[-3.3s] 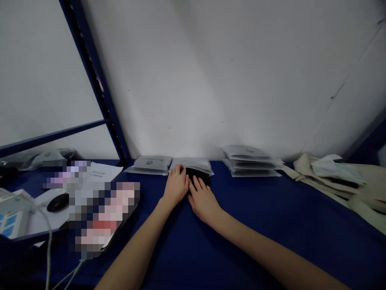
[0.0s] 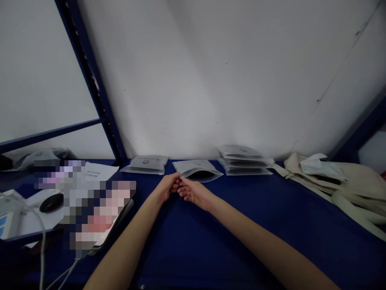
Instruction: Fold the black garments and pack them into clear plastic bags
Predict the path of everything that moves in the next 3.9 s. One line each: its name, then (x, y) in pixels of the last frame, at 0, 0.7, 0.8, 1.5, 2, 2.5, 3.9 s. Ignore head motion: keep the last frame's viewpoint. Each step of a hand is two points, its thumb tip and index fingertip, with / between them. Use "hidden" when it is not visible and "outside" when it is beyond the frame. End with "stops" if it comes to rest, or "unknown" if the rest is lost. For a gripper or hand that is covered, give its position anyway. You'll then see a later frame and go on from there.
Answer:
clear plastic bag: (198, 169) (195, 167) (192, 166) (190, 166) (201, 155) (246, 149) (245, 146)
clear plastic bag: (147, 164) (147, 164) (147, 164) (147, 164) (147, 164) (147, 164) (173, 168)
left hand: (182, 175)/(178, 180) (175, 173)/(170, 175) (172, 172)/(166, 174) (172, 173)/(167, 176) (179, 176)/(180, 180) (168, 172)/(164, 170) (190, 176)/(189, 178)
right hand: (181, 178)/(177, 186) (196, 171)/(196, 174) (201, 169)/(202, 171) (208, 165)/(207, 170) (208, 157)/(206, 157) (258, 154)/(259, 155) (190, 176)/(191, 183)

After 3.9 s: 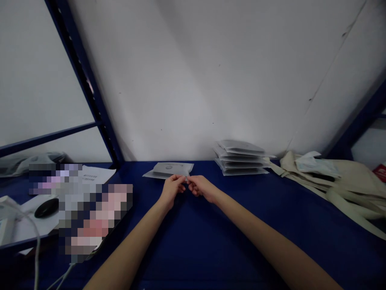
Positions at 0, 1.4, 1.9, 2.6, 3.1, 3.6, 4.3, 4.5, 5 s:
clear plastic bag: (169, 170) (188, 167) (188, 167) (187, 166) (187, 167) (183, 164) (190, 166) stops
black garment: hidden hidden hidden (182, 173) (181, 171) (192, 173) (197, 191) (195, 196) (195, 198)
left hand: (187, 177)/(186, 179) (165, 174)/(163, 170) (169, 171)/(167, 171) (171, 174)/(172, 177) (172, 173)/(173, 175) (171, 173)/(172, 176) (178, 170)/(179, 169) (194, 177)/(196, 179) (169, 180)/(172, 168)
right hand: (186, 177)/(187, 184) (210, 167)/(215, 171) (212, 166)/(212, 172) (189, 181)/(183, 176) (183, 171)/(181, 166) (199, 172)/(194, 169) (208, 180)/(200, 181) (199, 186)/(194, 180) (213, 197)/(207, 190)

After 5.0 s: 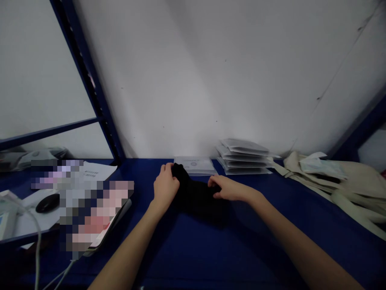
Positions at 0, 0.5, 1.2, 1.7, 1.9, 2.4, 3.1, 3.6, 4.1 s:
black garment: (198, 197) (203, 200) (203, 199) (205, 199) (207, 199) (204, 198) (202, 198) (215, 232) (210, 227)
left hand: (171, 178)/(174, 166) (182, 190)/(190, 185) (176, 182)/(176, 182) (175, 186)/(176, 183) (165, 184)/(170, 186) (159, 186)/(162, 185) (171, 171)/(172, 172) (172, 206)/(175, 205) (166, 230)/(163, 209)
right hand: (216, 196)/(210, 189) (222, 200)/(215, 195) (233, 186)/(230, 183) (247, 179)/(237, 177) (258, 179)/(247, 175) (240, 178)/(233, 167) (215, 183)/(216, 185) (281, 221)/(264, 214) (265, 240)/(254, 217)

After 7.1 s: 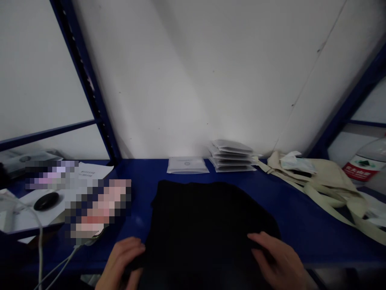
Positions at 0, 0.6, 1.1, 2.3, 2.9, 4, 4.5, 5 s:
black garment: (206, 230) (199, 196) (203, 193) (198, 185) (184, 188) (184, 183) (188, 175) (190, 179)
left hand: (137, 257)/(145, 250) (164, 184)/(162, 188) (165, 181)/(160, 182) (165, 175)/(162, 175) (164, 173)/(162, 177) (165, 174)/(162, 174) (192, 184)/(199, 182) (201, 193)/(199, 194)
right hand: (257, 242)/(246, 237) (212, 175)/(215, 178) (230, 172)/(234, 180) (233, 164)/(230, 168) (195, 178)/(191, 173) (200, 182)/(197, 180) (196, 186)/(188, 181) (205, 177)/(201, 170)

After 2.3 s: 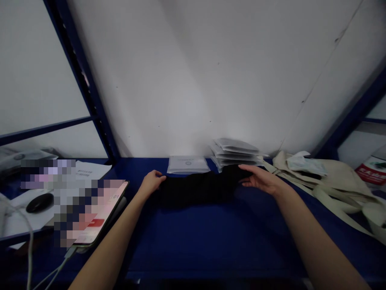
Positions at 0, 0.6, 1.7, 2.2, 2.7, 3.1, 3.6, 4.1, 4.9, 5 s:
black garment: (200, 188) (185, 190) (184, 186) (189, 177) (192, 181) (193, 186) (191, 190) (189, 190) (198, 193) (198, 194)
left hand: (165, 176)/(162, 176) (164, 174)/(161, 177) (165, 176)/(161, 175) (194, 188)/(201, 185) (204, 197)/(201, 198) (193, 188)/(191, 195) (182, 184)/(180, 188) (178, 187)/(171, 196) (185, 184)/(187, 185) (186, 183)/(188, 183)
right hand: (237, 166)/(235, 170) (197, 181)/(192, 175) (202, 185)/(199, 182) (197, 189)/(189, 183) (208, 179)/(204, 172) (208, 179)/(203, 179) (207, 179)/(193, 177) (210, 176)/(198, 177) (197, 180)/(190, 175) (198, 181)/(191, 175)

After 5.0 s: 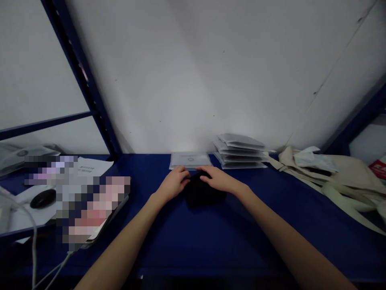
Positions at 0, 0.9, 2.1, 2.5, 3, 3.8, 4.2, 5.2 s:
black garment: (201, 190) (197, 179) (201, 181) (201, 182) (197, 180) (188, 171) (188, 168) (194, 169)
left hand: (189, 179)/(191, 179) (183, 178)/(190, 169) (190, 178)/(187, 179) (189, 178)/(186, 179) (194, 177)/(187, 172) (190, 179)/(187, 169) (189, 178)/(187, 167) (170, 174)/(171, 163)
right hand: (201, 178)/(194, 172) (204, 171)/(201, 169) (204, 174)/(199, 168) (206, 175)/(201, 169) (200, 198)/(194, 178) (195, 173)/(190, 163) (191, 164)/(187, 155) (190, 183)/(191, 174)

